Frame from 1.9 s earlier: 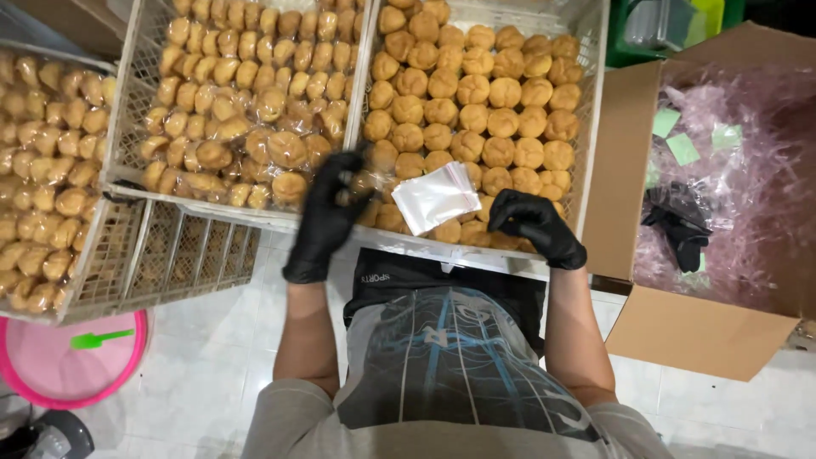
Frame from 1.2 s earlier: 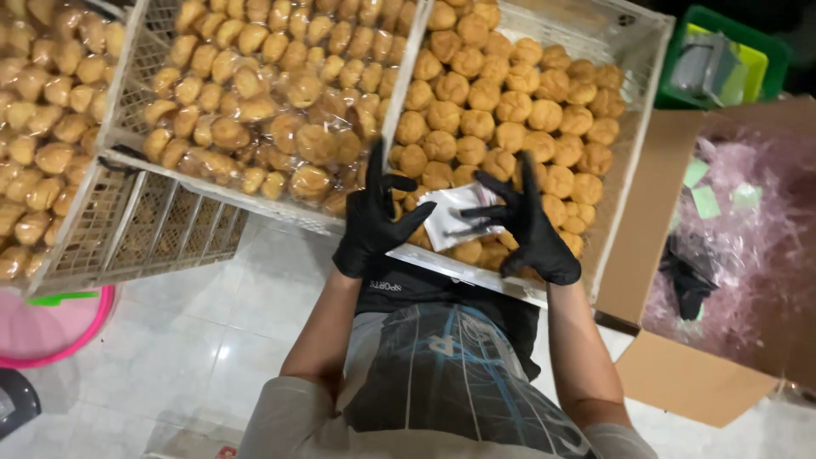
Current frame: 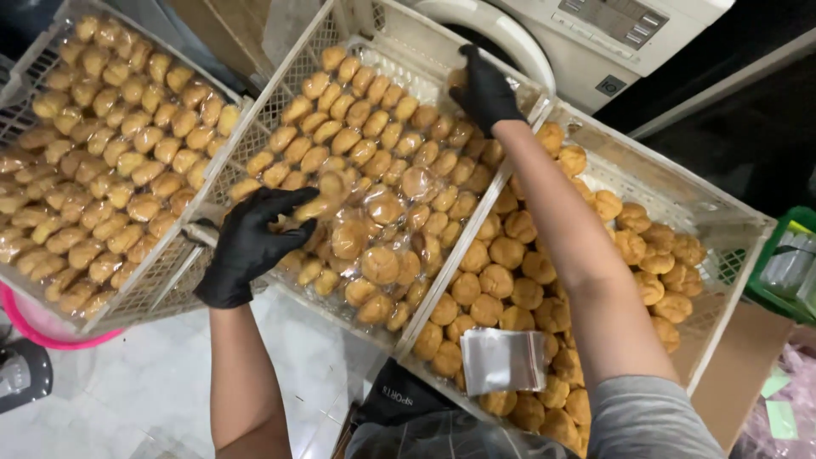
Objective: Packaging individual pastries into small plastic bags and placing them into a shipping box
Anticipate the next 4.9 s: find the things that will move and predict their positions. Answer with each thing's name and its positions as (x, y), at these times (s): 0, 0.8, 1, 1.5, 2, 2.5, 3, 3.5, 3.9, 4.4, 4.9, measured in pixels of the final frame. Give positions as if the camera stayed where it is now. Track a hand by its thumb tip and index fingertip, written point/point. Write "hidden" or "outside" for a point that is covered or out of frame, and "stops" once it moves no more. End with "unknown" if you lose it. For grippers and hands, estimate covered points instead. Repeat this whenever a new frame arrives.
wrapped golden pastry: (324, 196) (379, 131) (392, 90) (429, 88) (423, 85) hidden hidden hidden hidden hidden hidden
wrapped golden pastry: (418, 182) (418, 182) (418, 182) (418, 182) (418, 182) (428, 55) (424, 64) (429, 77) hidden hidden hidden
wrapped golden pastry: hidden hidden hidden hidden hidden (346, 171) (397, 30) (400, 72) hidden hidden hidden
wrapped golden pastry: (383, 204) (383, 204) (383, 204) (383, 204) (383, 204) (383, 204) (383, 204) (383, 204) (383, 204) (386, 172) (404, 68)
wrapped golden pastry: (349, 238) (349, 238) (349, 238) (349, 238) (349, 238) (349, 238) (349, 238) (349, 238) (349, 238) (334, 218) (311, 138)
left hand: (313, 223)/(313, 189) (365, 142)/(358, 119) (369, 144)/(345, 114) (349, 134)/(319, 106) (306, 154)/(301, 121) (353, 180)/(334, 152) (400, 45)/(402, 12) (398, 80)/(394, 64) (377, 115)/(372, 71) (337, 234)/(336, 185) (311, 155)/(298, 126)
right hand: (453, 90)/(461, 52) (424, 65)/(406, 71) (383, 111)/(382, 80) (438, 92)/(423, 74) (411, 168)/(387, 134) (428, 68)/(423, 40) (420, 72)/(418, 52) (436, 70)/(421, 64) (416, 115)/(435, 116) (393, 173)/(386, 160) (414, 71)/(397, 51)

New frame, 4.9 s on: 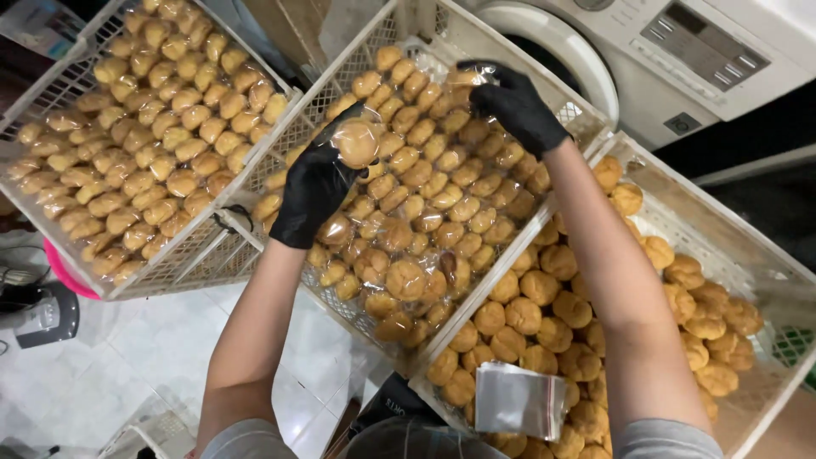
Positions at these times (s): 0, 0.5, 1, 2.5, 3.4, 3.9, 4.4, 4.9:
wrapped golden pastry: (463, 83) (441, 66) (451, 65) hidden hidden hidden hidden hidden
wrapped golden pastry: (356, 143) (395, 52) (432, 55) hidden hidden hidden hidden hidden
wrapped golden pastry: (335, 231) (335, 231) (335, 231) (343, 208) (340, 135) (404, 28) (430, 50) hidden
wrapped golden pastry: (455, 270) (455, 270) (455, 270) (465, 250) (422, 24) (431, 43) (443, 48) hidden
left hand: (354, 162)/(345, 131) (397, 60)/(399, 19) (439, 60)/(432, 55) (336, 206)/(324, 192) (337, 152)/(321, 114) (408, 42)/(403, 4) (424, 53)/(428, 38) (357, 253)/(290, 181)
right hand: (475, 90)/(460, 66) (445, 55)/(445, 34) (458, 82)/(439, 72) (463, 260)/(455, 232) (431, 25)/(419, 3) (428, 57)/(424, 39) (435, 55)/(445, 29) (409, 172)/(412, 114)

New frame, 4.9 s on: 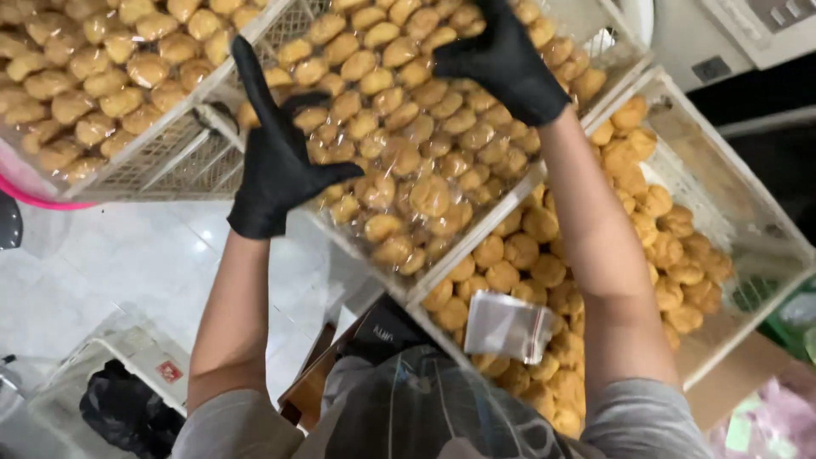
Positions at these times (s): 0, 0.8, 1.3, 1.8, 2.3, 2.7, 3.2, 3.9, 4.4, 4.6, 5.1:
wrapped golden pastry: hidden (382, 218) (382, 230) (350, 239) (357, 213) (370, 194) (362, 211) (359, 228) hidden hidden hidden
wrapped golden pastry: hidden hidden (418, 249) (414, 237) (382, 234) (377, 244) (377, 255) stops
wrapped golden pastry: hidden hidden (414, 204) (414, 204) (414, 204) (414, 204) (414, 204) (414, 204) (412, 201) (413, 200) (433, 216)
left hand: (363, 165)/(288, 66) (384, 239)/(373, 215) (382, 249)/(392, 212) (334, 242)/(346, 190) (361, 239)/(374, 195) (366, 217)/(371, 168) (357, 238)/(371, 190) (356, 252)/(374, 191) (371, 235)/(368, 206) (317, 163)/(317, 133) (319, 185)/(323, 159)
right hand: (429, 76)/outside (391, 244)/(401, 187) (414, 278)/(416, 236) (400, 274)/(403, 252) (383, 257)/(393, 220) (375, 282)/(381, 268) (383, 258)/(378, 245) (444, 221)/(456, 217) (415, 212)/(425, 192) (404, 227)/(418, 186) (446, 210)/(428, 185)

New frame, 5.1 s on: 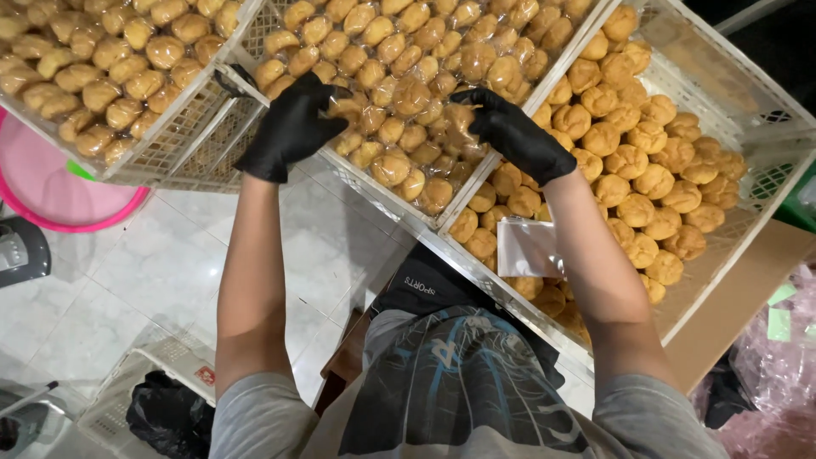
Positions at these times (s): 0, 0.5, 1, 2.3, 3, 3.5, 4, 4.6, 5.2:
wrapped golden pastry: (462, 125) (477, 128) (408, 106) (352, 133) hidden hidden hidden hidden hidden
left hand: (348, 121)/(348, 97) (385, 158)/(373, 129) (354, 142)/(352, 121) (336, 143)/(331, 128) (391, 109)/(403, 100) (483, 144)/(501, 121) (388, 127)/(383, 84) (352, 141)/(345, 129) (372, 176)/(348, 144)
right hand: (475, 113)/(452, 101) (490, 109)/(477, 108) (418, 104)/(403, 84) (368, 149)/(359, 119) (577, 180)/(575, 149) (759, 290)/(760, 288) (752, 298)/(764, 282) (418, 131)/(404, 89) (326, 94)/(317, 75)

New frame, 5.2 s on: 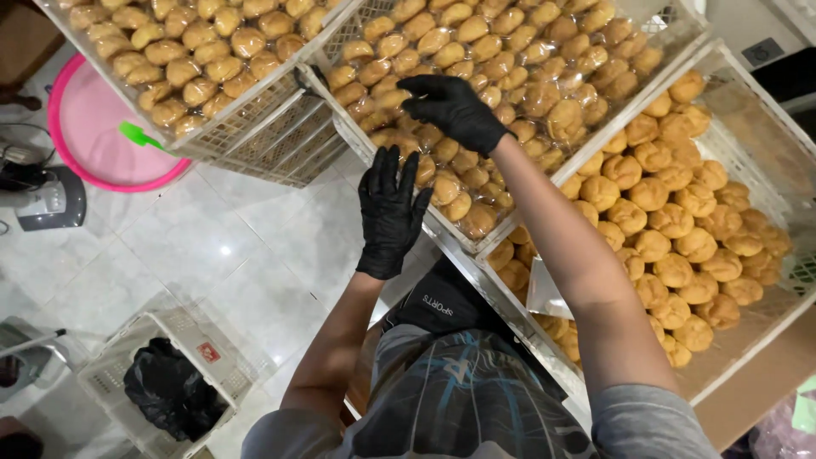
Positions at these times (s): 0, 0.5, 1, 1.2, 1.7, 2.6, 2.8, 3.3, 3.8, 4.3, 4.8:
round golden pastry: hidden hidden hidden hidden hidden hidden hidden hidden hidden (716, 98) (614, 302)
wrapped golden pastry: (541, 98) (541, 98) (497, 53) (425, 74) (360, 111) hidden hidden hidden hidden hidden hidden
wrapped golden pastry: (565, 119) (565, 119) (565, 119) (565, 119) (565, 119) (349, 87) (343, 89) hidden hidden hidden hidden
left hand: (430, 187)/(415, 154) (404, 148)/(388, 118) (405, 154)/(388, 122) (406, 156)/(388, 123) (384, 141)/(347, 107) (393, 159)/(372, 127) (387, 194)/(359, 170) (506, 261)/(439, 197) (572, 290)/(573, 262) (582, 265)/(596, 252) (578, 257)/(576, 249)
right hand: (406, 104)/(399, 85) (419, 122)/(407, 84) (489, 76)/(486, 24) (431, 68)/(416, 28) (361, 115)/(348, 99) (366, 99)/(331, 72) (345, 96)/(317, 46) (453, 100)/(488, 84) unknown

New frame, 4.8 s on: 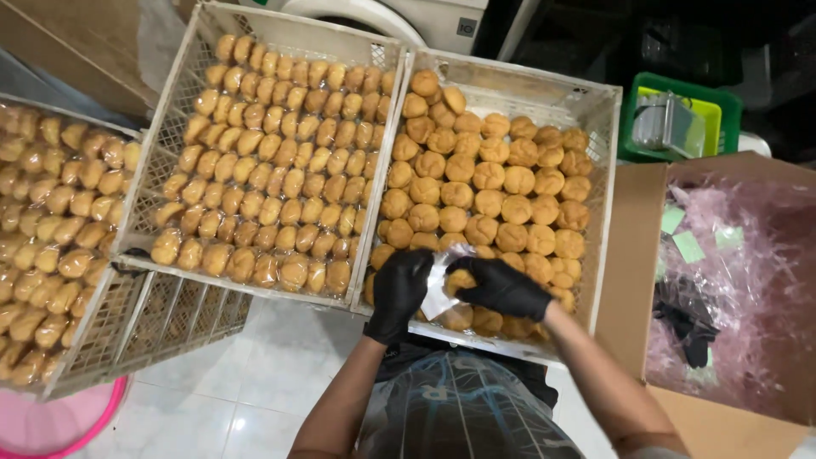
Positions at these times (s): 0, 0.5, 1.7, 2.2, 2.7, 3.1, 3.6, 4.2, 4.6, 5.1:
round golden pastry: (460, 282) (489, 248) (513, 300) (551, 293) (534, 303) (512, 289) (492, 288) (216, 210) (152, 231) (146, 232)
small clear plastic bag: (441, 280) (461, 266) (498, 300) (529, 292) (519, 300) (501, 287) (489, 285) (217, 208) (152, 231) (146, 231)
left hand: (433, 258)/(430, 252) (458, 267)/(452, 261) (512, 313)/(518, 306) (539, 306)/(538, 275) (532, 305)/(539, 271) (502, 290)/(516, 253) (492, 275)/(499, 258) (236, 215)/(222, 199) (150, 240)/(144, 228) (141, 244)/(140, 216)
right hand: (450, 291)/(443, 262) (487, 246)/(518, 234) (537, 308)/(536, 297) (538, 290)/(550, 275) (670, 284)/(683, 272) (751, 252)/(710, 255) (512, 285)/(512, 258) (521, 292)/(512, 291) (526, 287)/(515, 283) (523, 281)/(513, 273)

